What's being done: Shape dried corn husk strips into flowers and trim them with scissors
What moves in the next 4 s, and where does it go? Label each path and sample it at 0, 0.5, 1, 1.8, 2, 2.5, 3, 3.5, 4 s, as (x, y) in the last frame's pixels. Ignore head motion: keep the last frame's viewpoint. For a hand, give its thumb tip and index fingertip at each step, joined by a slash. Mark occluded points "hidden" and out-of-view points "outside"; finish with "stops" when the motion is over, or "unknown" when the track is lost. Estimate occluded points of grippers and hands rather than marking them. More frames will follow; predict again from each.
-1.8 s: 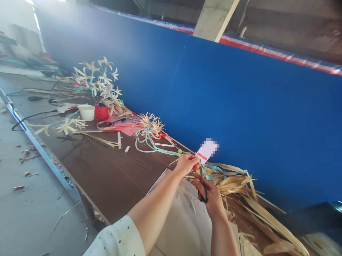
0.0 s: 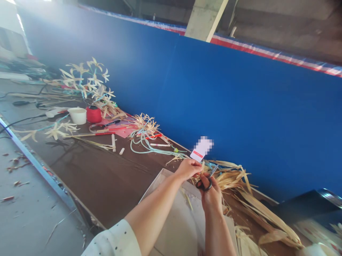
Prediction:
black-handled scissors: (208, 178) (202, 179) (202, 181) (203, 180) (211, 180) (215, 179) (214, 180) (211, 180) (208, 179)
small corn husk flower piece: (201, 171) (199, 167) (199, 166) (199, 167) (202, 168) (204, 178) (204, 174) (203, 171) (199, 167)
left hand: (204, 168)/(203, 169) (201, 165)/(201, 165) (200, 165)/(200, 165) (200, 165)/(200, 165) (202, 167)/(201, 167) (204, 176)/(203, 176) (206, 172)/(203, 173) (205, 169)/(204, 170) (201, 165)/(201, 166)
right hand: (202, 174)/(203, 174) (197, 174)/(196, 171) (196, 176)/(196, 171) (197, 175)/(197, 170) (205, 174)/(208, 169) (208, 175)/(211, 171) (208, 174)/(211, 171) (208, 174)/(210, 171) (203, 174)/(204, 170)

